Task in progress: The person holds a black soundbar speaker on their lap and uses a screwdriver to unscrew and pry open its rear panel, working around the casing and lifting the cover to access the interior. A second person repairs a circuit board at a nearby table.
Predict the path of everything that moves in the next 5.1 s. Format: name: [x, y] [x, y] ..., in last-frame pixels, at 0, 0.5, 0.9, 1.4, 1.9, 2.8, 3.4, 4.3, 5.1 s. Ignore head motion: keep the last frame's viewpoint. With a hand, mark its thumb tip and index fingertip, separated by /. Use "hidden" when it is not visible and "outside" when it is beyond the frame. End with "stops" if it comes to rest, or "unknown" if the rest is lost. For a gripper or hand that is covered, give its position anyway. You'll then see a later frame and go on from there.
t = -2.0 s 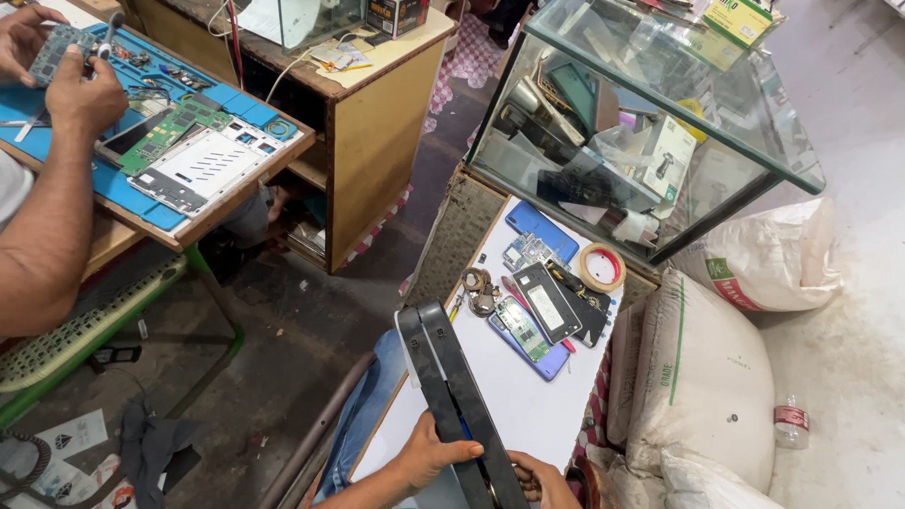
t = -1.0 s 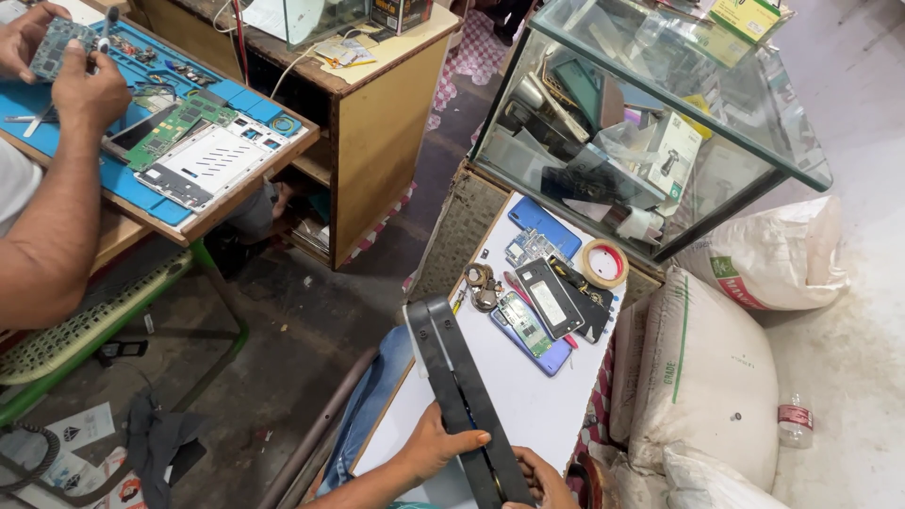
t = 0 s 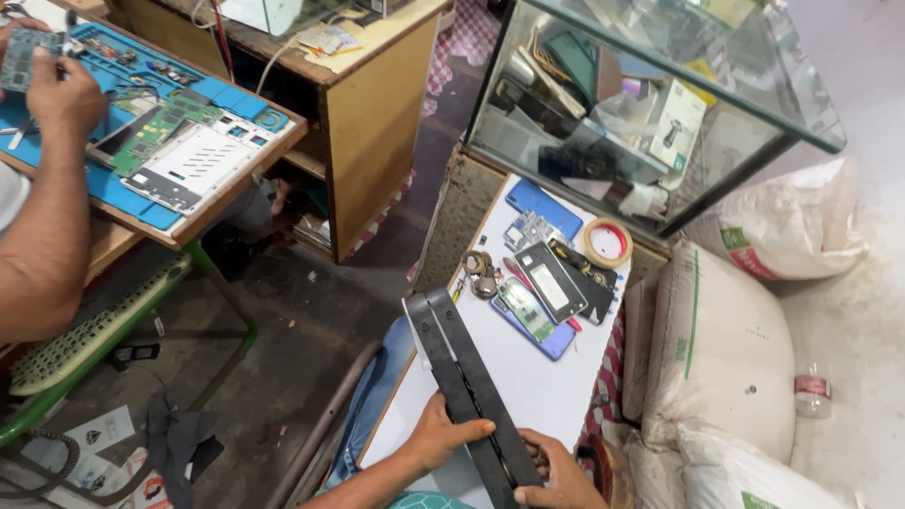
black and grey soundbar speaker: [472, 397] [428, 397] [416, 397] [418, 399] [439, 396] [404, 414] [418, 427] [437, 369] [441, 395]
left hand: [489, 425]/[483, 398] [440, 417]/[437, 405] [430, 418]/[427, 406] [433, 429]/[428, 410] [456, 424]/[450, 409] [411, 429]/[411, 416] [419, 425]/[415, 394] [437, 378]/[431, 358] [368, 425]/[362, 415]
right hand: [517, 485]/[506, 438] [470, 485]/[459, 427] [457, 488]/[451, 429] [465, 484]/[464, 437] [484, 469]/[483, 430] [442, 462]/[440, 435] [451, 468]/[460, 434] [478, 420]/[480, 396] [494, 435]/[493, 417]

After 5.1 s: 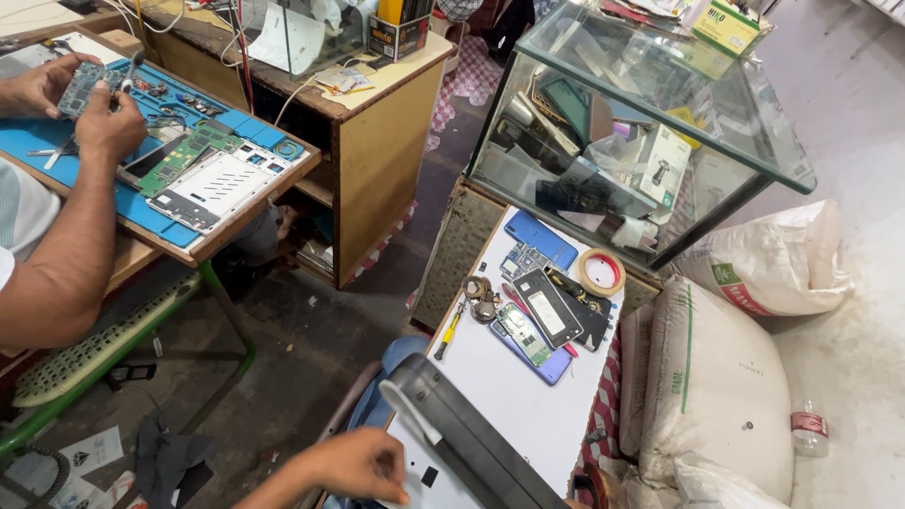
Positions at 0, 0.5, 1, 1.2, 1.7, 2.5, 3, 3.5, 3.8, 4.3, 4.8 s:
black and grey soundbar speaker: [475, 452] [487, 482] [494, 479] [492, 485] [472, 503] [467, 492] [466, 490] [468, 496] [473, 508] outside outside
black oval speaker grille cover: hidden hidden [497, 479] [494, 485] [479, 505] [474, 496] [473, 494] [475, 499] outside outside outside
left hand: [401, 500]/[392, 485] [399, 443]/[392, 379] [404, 396]/[400, 395] [401, 399]/[394, 396] [381, 407]/[361, 429] [373, 409]/[364, 424] [373, 405]/[366, 419] [372, 411]/[367, 428] [376, 416]/[377, 425] [379, 429]/[375, 413] [382, 421]/[383, 410]
right hand: [540, 507]/[536, 481] outside/[568, 482] [582, 501]/[578, 479] outside/[602, 494] outside outside/[589, 502] outside/[587, 503] outside/[586, 507] outside outside outside

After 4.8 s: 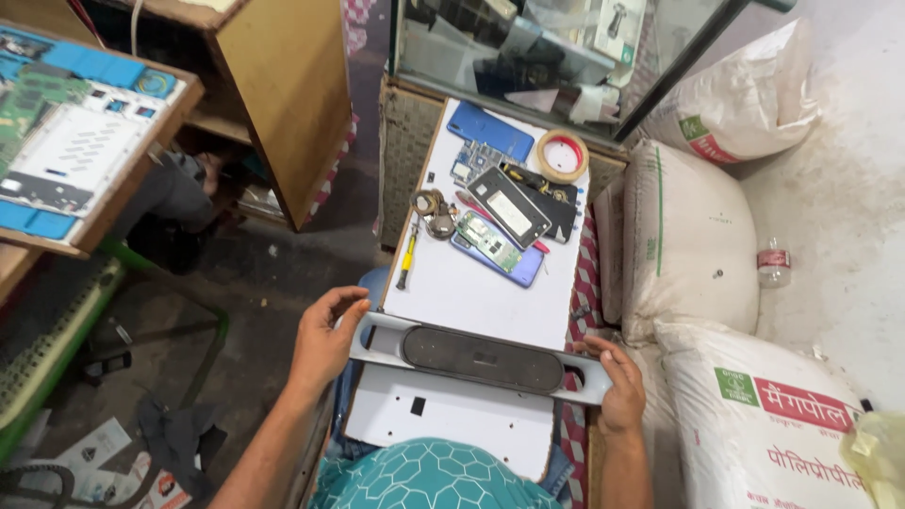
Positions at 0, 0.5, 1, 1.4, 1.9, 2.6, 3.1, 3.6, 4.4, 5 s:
black and grey soundbar speaker: [481, 359] [495, 348] [494, 340] [496, 332] [496, 330] [495, 336] [490, 348] [486, 347] stops
black oval speaker grille cover: [484, 361] [498, 347] [496, 339] [498, 332] [498, 330] [497, 336] [493, 350] [490, 348] [484, 343] [494, 333]
left hand: [367, 306]/[366, 297] [386, 296]/[384, 288] [389, 289]/[387, 279] [386, 280]/[398, 270] [389, 277]/[401, 268] [401, 281]/[395, 278] [394, 294]/[389, 289] [379, 278]/[378, 278] [361, 287]/[367, 281] [389, 288]/[388, 281]
right hand: [605, 355]/[587, 341] [601, 323]/[581, 315] [608, 317]/[588, 312] [607, 311]/[587, 308] [608, 312]/[587, 306] [612, 322]/[594, 316] [612, 339]/[594, 329] [624, 353]/[611, 347] [567, 403]/[598, 329] [587, 386]/[594, 343]

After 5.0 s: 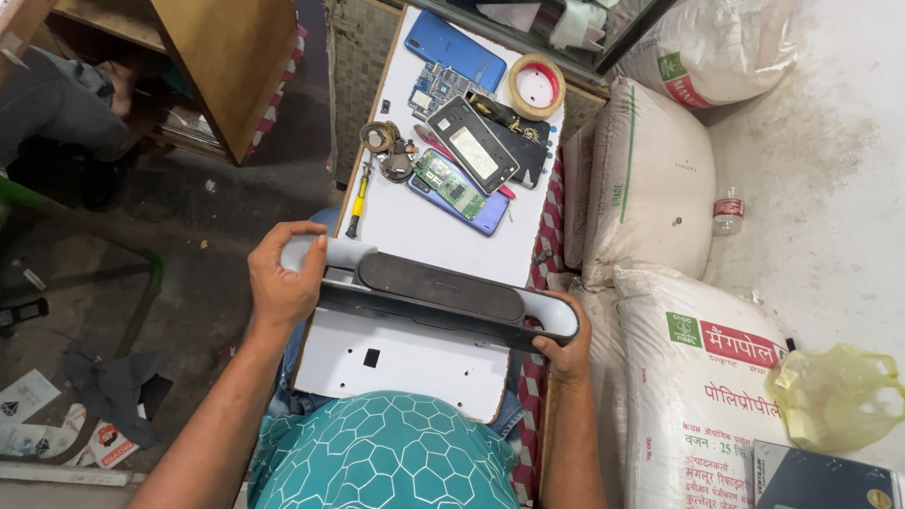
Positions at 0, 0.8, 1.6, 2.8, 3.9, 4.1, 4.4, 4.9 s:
black and grey soundbar speaker: [431, 296] [432, 300] [448, 302] [451, 296] [458, 296] [455, 299] [450, 300] [439, 296]
left hand: [321, 238]/[319, 229] [318, 266]/[312, 246] [327, 265]/[329, 245] [346, 242]/[352, 232] [343, 239]/[326, 195] [344, 241]/[326, 198] [351, 246]/[343, 214] [384, 303]/[386, 255]
right hand: [535, 339]/[546, 294] [534, 327]/[575, 285] [377, 313]/[366, 271] [370, 295]/[369, 265] [375, 310]/[372, 288] [378, 300]/[378, 280] [397, 304]/[375, 276] [409, 305]/[411, 256]

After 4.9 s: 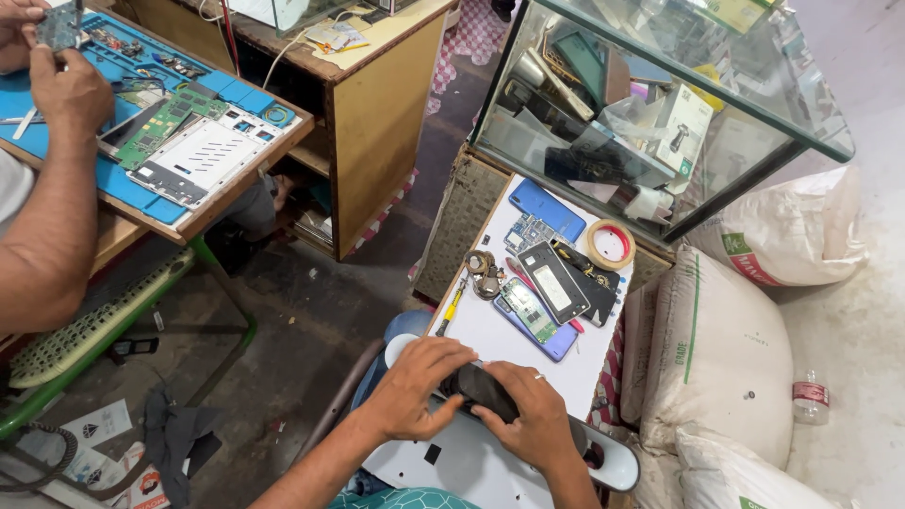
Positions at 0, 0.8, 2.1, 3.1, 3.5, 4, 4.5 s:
black and grey soundbar speaker: [506, 406] [498, 418] [492, 420] [488, 434] [483, 441] stops
black oval speaker grille cover: [495, 394] [506, 414] [510, 397] [611, 417] [612, 436] [604, 436] [604, 435]
left hand: [458, 401]/[469, 358] [458, 419]/[466, 363] [454, 426]/[459, 356] [412, 439]/[430, 369] [412, 449]/[426, 385] [408, 448]/[420, 385] [405, 452]/[417, 387]
right hand: [476, 410]/[487, 364] [557, 476]/[591, 436] [564, 443]/[574, 413] [630, 489]/[632, 455] [629, 508]/[634, 472] stops

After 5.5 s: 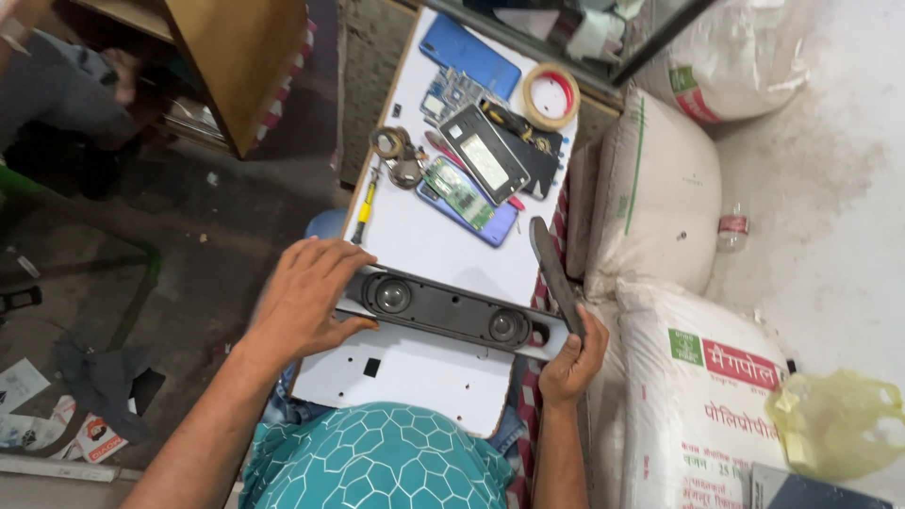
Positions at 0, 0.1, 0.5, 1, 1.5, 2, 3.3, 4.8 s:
black and grey soundbar speaker: [445, 311] [447, 309] [453, 288] [449, 277] [450, 278] [446, 271] [441, 266] [440, 273]
black oval speaker grille cover: [557, 277] [557, 278] [560, 266] [565, 266] [458, 270] [452, 266] [444, 261] [442, 269]
left hand: [369, 329]/[368, 258] [374, 327]/[369, 255] [383, 299]/[385, 229] [377, 282]/[380, 212] [389, 282]/[380, 229] [388, 272]/[375, 228] [381, 241]/[383, 231] [381, 243]/[378, 238]
right hand: [577, 334]/[580, 307] [578, 332]/[581, 305] [578, 319]/[581, 295] [572, 312]/[589, 287] [501, 310]/[508, 279] [494, 302]/[498, 273] [486, 297]/[492, 274] [478, 302]/[486, 285]

